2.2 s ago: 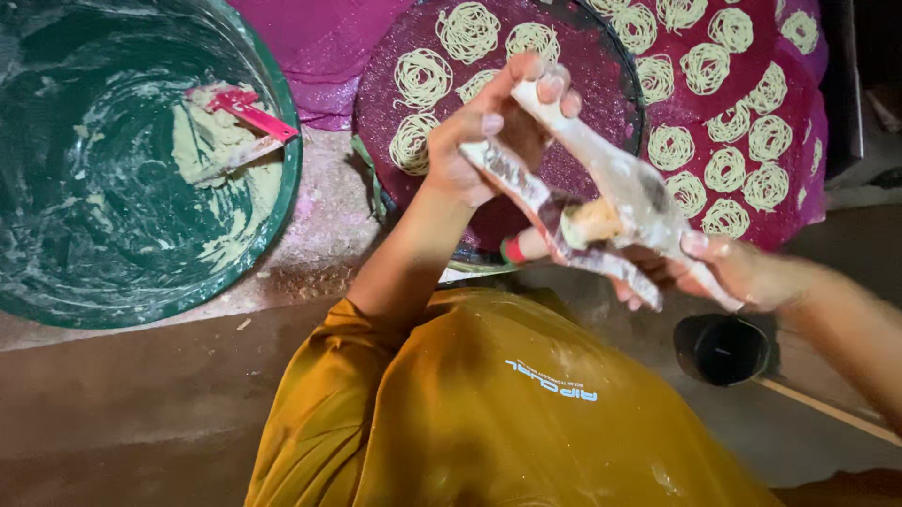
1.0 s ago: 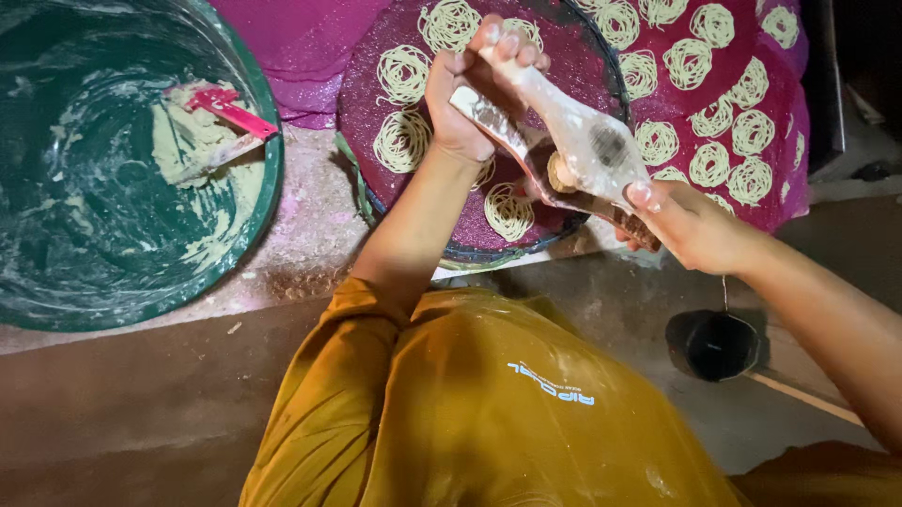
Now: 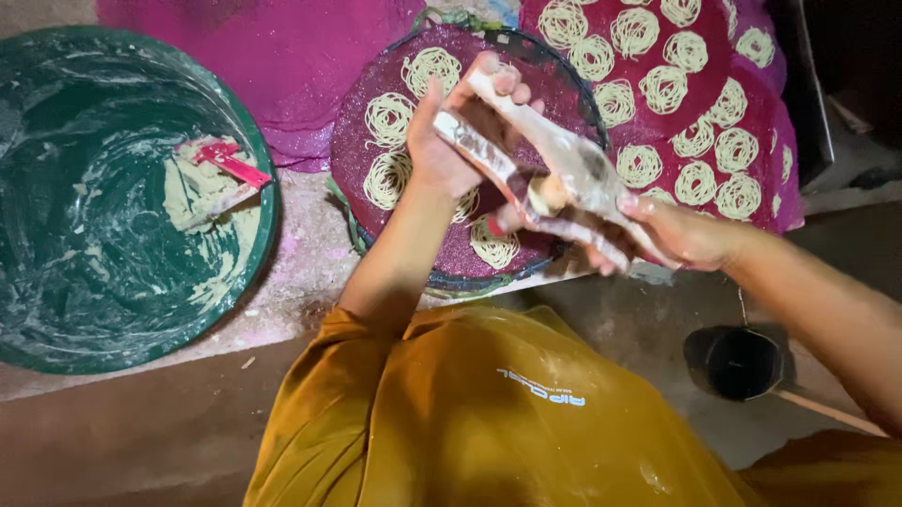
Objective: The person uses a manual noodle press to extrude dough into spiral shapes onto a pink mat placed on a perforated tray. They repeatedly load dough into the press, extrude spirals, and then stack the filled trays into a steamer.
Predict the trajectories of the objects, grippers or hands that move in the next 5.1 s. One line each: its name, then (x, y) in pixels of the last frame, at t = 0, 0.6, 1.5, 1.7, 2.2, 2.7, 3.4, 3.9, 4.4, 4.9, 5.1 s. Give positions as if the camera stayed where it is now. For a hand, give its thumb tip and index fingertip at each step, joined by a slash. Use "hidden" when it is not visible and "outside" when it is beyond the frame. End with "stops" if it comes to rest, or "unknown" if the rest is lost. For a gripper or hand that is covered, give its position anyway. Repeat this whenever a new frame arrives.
wooden noodle press: (575, 180) (553, 117) (575, 99) (597, 106) (585, 157) (578, 159) (595, 135) (601, 109) (550, 85) (570, 73) (583, 44)
left hand: (429, 81)/(485, 69) (434, 36)/(453, 46) (492, 118)/(490, 110) (490, 138)/(476, 115) (456, 75)/(488, 100) (454, 82)/(482, 100) (505, 133)/(530, 144) (518, 94)/(534, 58) (433, 10)/(465, 33) outside/(477, 20) outside
right hand: (623, 188)/(593, 237) (595, 141)/(604, 186) (613, 133)/(601, 154) (634, 140)/(614, 167) (631, 172)/(633, 218) (626, 169)/(628, 211) (638, 162)/(640, 190) (647, 135)/(630, 168) (598, 89)/(605, 121) (613, 78)/(618, 111) (625, 65)/(627, 86)

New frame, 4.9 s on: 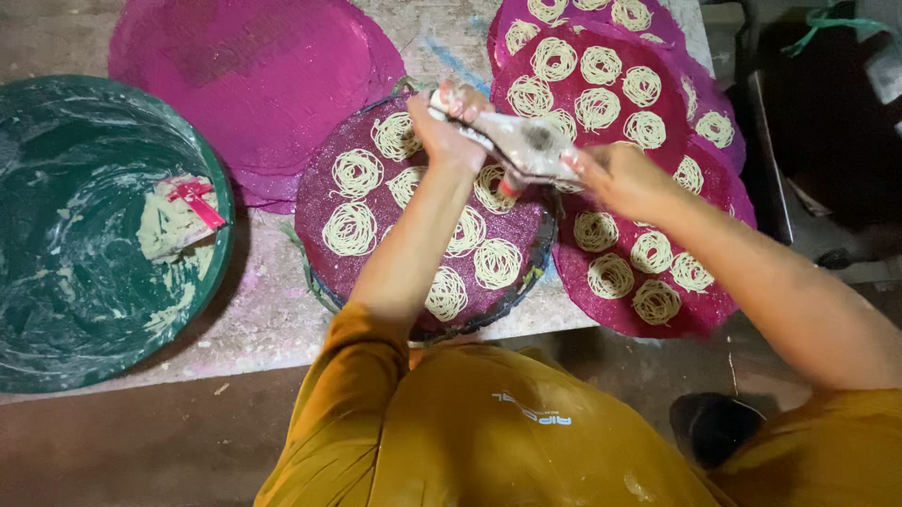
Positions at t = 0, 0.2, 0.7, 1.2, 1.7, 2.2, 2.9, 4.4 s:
wooden noodle press: (528, 146) (540, 123) (580, 115) (674, 262) (708, 311) (710, 302) (677, 223) (31, 288)
round pink mesh mat: (251, 77) (251, 77) (251, 77) (213, 53) (216, 45) (258, 35) (413, 187) (367, 190)
left hand: (421, 76)/(443, 96) (427, 56)/(467, 65) (479, 132)/(477, 95) (301, 128)/(295, 88) (307, 82)/(282, 75) (345, 35)/(318, 27) (471, 284)/(469, 257) outside/(30, 320)
right hand: (566, 154)/(576, 182) (578, 144)/(584, 161) (607, 156)/(594, 162) (670, 302)/(637, 297) (705, 359)/(657, 333) (713, 351)/(670, 314) (681, 269)/(638, 246) outside

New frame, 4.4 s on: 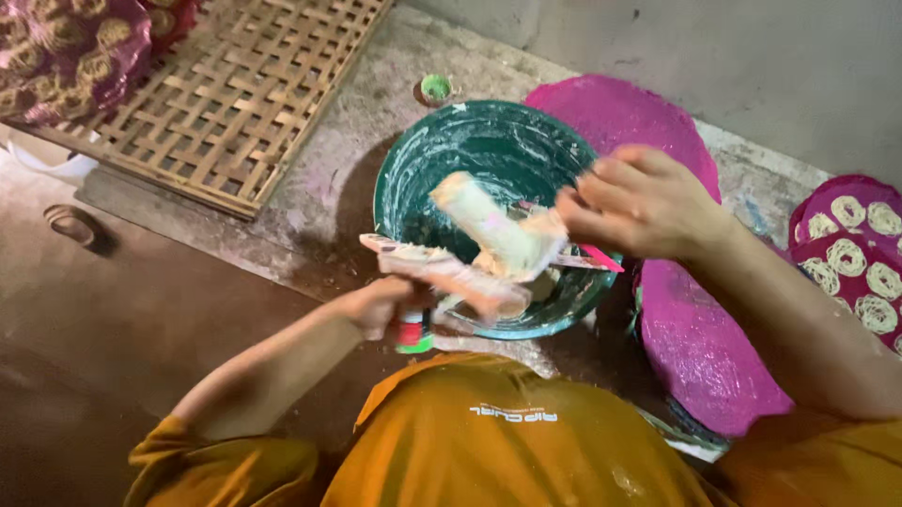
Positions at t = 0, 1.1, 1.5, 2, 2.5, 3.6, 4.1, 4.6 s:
wooden noodle press: (472, 268) (386, 253) (327, 187) (368, 185) (367, 190) (364, 184) (362, 176) (372, 171)
pink plastic spatula: (595, 255) (561, 243) (562, 205) (535, 156) (511, 179) (416, 232) (421, 212) (489, 215)
left hand: (417, 299)/(448, 286) (398, 277)/(408, 277) (354, 196)/(352, 181) (392, 202)/(386, 193) (390, 207)/(385, 198) (389, 204)/(382, 185) (387, 196)/(381, 177) (394, 190)/(389, 172)
right hand: (577, 219)/(566, 199) (540, 233)/(565, 241) (559, 216)/(561, 211) (525, 175)/(529, 176) (509, 205)/(510, 202) (420, 233)/(407, 236) (436, 221)/(418, 229) (499, 249)/(480, 257)

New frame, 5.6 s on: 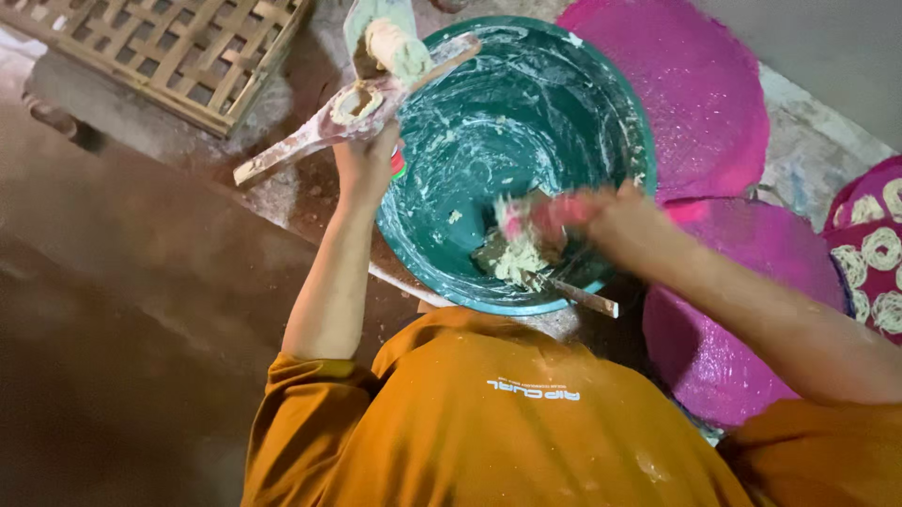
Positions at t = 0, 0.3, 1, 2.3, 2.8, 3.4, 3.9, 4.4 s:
wooden noodle press: (366, 96) (367, 90) (363, 93) (392, 220) (460, 257) (449, 209) (489, 203) (485, 177)
pink plastic spatula: (585, 211) (578, 199) (537, 178) (581, 201) (647, 226) stops
flat dough scraper stick: (581, 296) (581, 296) (581, 296) hidden (546, 251) (597, 288) (517, 229) (520, 194)
left hand: (392, 124)/(387, 101) (394, 119)/(385, 94) (392, 121)/(385, 100) (421, 237)/(417, 209) (492, 269)/(465, 226) (486, 222)/(453, 180) (503, 235)/(507, 179) (502, 220)/(506, 159)
right hand: (583, 223)/(563, 218) (604, 214)/(579, 207) (529, 200)/(523, 199) (617, 231)/(622, 235) (566, 254)/(569, 252) (625, 298)/(603, 284) (543, 241)/(529, 230) (581, 210)/(572, 208)

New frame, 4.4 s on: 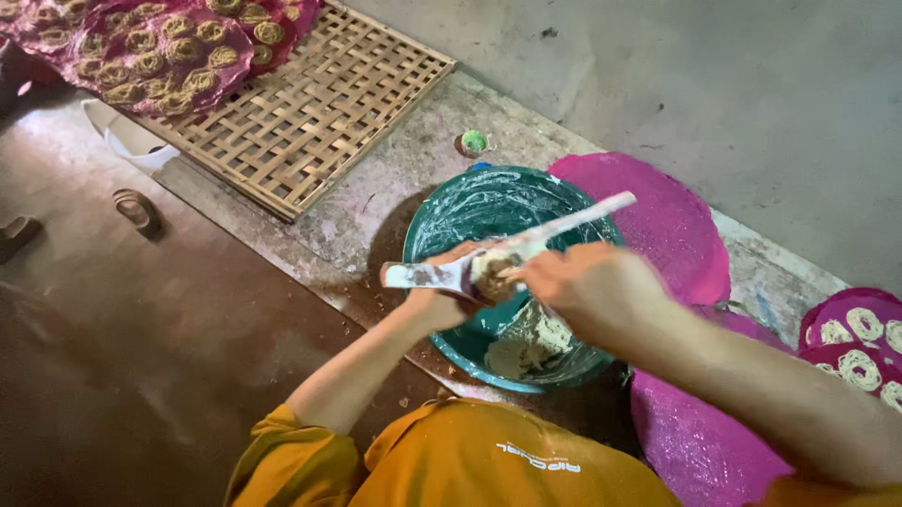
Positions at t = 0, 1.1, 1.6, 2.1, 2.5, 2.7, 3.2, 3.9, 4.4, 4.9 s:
wooden noodle press: (490, 268) (488, 258) (470, 238) (459, 223) (623, 340) (659, 390) (791, 493) (786, 491) (769, 461) (782, 454)
flat dough scraper stick: (514, 272) (509, 281) (503, 301) (507, 304) (552, 330) (574, 343) (661, 393) stops
left hand: (503, 302)/(507, 256) (488, 274)/(482, 220) (479, 249)/(447, 195) (457, 235)/(433, 194) (555, 372)/(574, 371) (591, 416)/(610, 388) outside/(788, 498) (686, 354)/(715, 373) (678, 336)/(700, 354) (689, 333)/(730, 348)
right hand: (560, 289)/(553, 286) (555, 304)/(539, 282) (531, 332)/(521, 302) (539, 337)/(530, 313) (728, 351)/(726, 268) (796, 402)/(796, 307) outside/(874, 462) outside outside (831, 500)/outside

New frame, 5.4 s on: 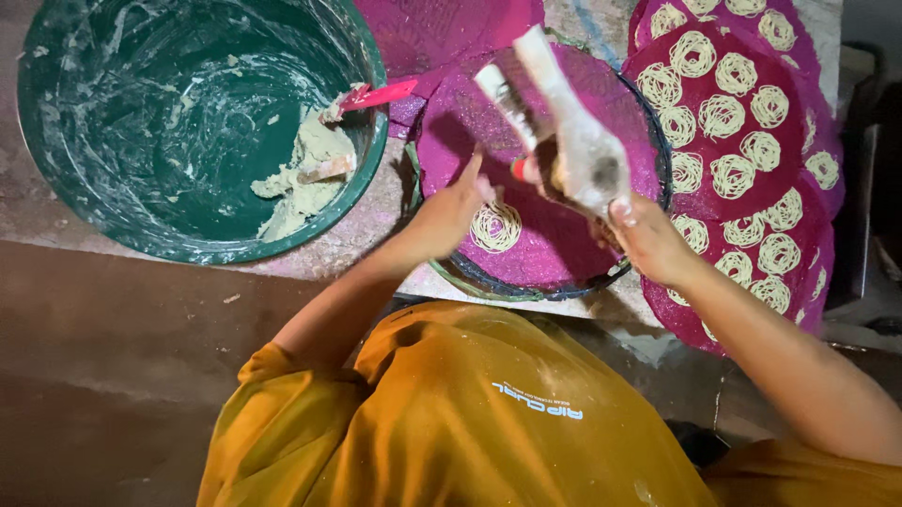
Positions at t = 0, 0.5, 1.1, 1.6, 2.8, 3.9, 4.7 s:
wooden noodle press: (581, 162) (637, 172) (525, 143) (514, 118) (544, 111) (531, 56) (571, 9)
green dough basin: (202, 110) (184, 98) (157, 66) stops
left hand: (483, 188)/(478, 152) (392, 175)/(375, 119) (373, 27)/(419, 49) (388, 18)/(415, 41) (425, 66)/(460, 43) outside (455, 102)/(464, 24)
right hand: (616, 202)/(595, 230) (665, 229)/(618, 218) (577, 156)/(571, 210) (559, 136)/(567, 185) (591, 138)/(574, 180) (574, 67)/(586, 115) (591, 68)/(582, 77)

